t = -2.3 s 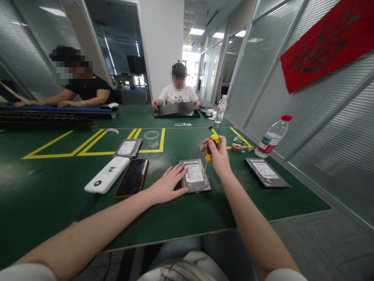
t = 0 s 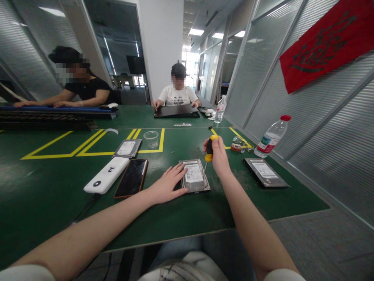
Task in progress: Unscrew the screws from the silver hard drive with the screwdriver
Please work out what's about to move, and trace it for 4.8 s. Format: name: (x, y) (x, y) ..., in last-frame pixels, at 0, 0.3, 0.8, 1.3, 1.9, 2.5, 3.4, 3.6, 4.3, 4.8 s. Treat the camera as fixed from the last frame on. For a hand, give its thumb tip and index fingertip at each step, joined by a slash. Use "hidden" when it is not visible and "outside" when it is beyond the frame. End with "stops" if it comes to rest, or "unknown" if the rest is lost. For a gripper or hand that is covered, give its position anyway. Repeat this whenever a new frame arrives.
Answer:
right hand: (214, 137)/(209, 142) (216, 138)/(211, 139) (216, 138)/(211, 139) (213, 138)/(212, 141) (217, 137)/(210, 141) (218, 137)/(209, 143) (222, 136)/(211, 141) (211, 139)/(212, 142) (220, 136)/(219, 142) (220, 136)/(219, 142)

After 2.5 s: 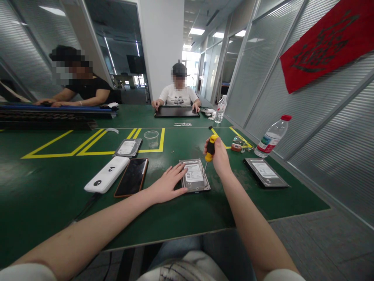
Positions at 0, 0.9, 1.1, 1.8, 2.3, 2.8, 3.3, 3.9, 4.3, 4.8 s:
yellow and black screwdriver: (210, 152) (212, 152) (211, 153) (216, 151) stops
left hand: (188, 190)/(189, 169) (188, 190)/(188, 169) (188, 190)/(189, 168) (173, 151)/(172, 148) unknown
right hand: (218, 137)/(209, 143) (222, 136)/(211, 140) (211, 139)/(212, 142) (220, 136)/(219, 142) (220, 136)/(219, 142) (221, 135)/(219, 142) (219, 135)/(217, 142) stops

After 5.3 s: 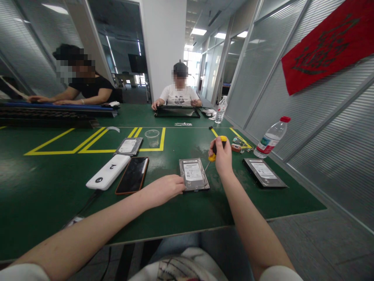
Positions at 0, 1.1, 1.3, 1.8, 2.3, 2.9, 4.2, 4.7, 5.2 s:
yellow and black screwdriver: (214, 152) (216, 152) (217, 152) (217, 152) (216, 152) (198, 159) (195, 161) stops
left hand: (183, 192)/(183, 192) (185, 191)/(191, 184) (184, 183)/(190, 177) (186, 183)/(190, 176) (184, 181)/(186, 181) stops
right hand: (216, 136)/(216, 143) (220, 135)/(218, 142) (225, 135)/(222, 142) (225, 134)/(222, 141) (225, 135)/(222, 141) (205, 142)/(202, 148) (199, 146)/(196, 151) (199, 149)/(191, 151) (199, 149)/(190, 151)

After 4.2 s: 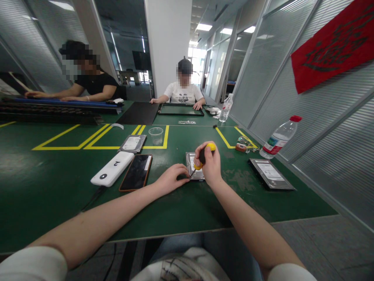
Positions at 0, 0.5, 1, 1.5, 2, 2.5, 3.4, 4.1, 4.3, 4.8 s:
right hand: (206, 145)/(202, 150) (205, 148)/(197, 150) (206, 148)/(196, 150) (205, 149)/(196, 151) (206, 149)/(197, 151) (207, 147)/(194, 149) (202, 148)/(196, 149) (200, 150)/(198, 148) (202, 148)/(193, 147) (203, 147)/(194, 147)

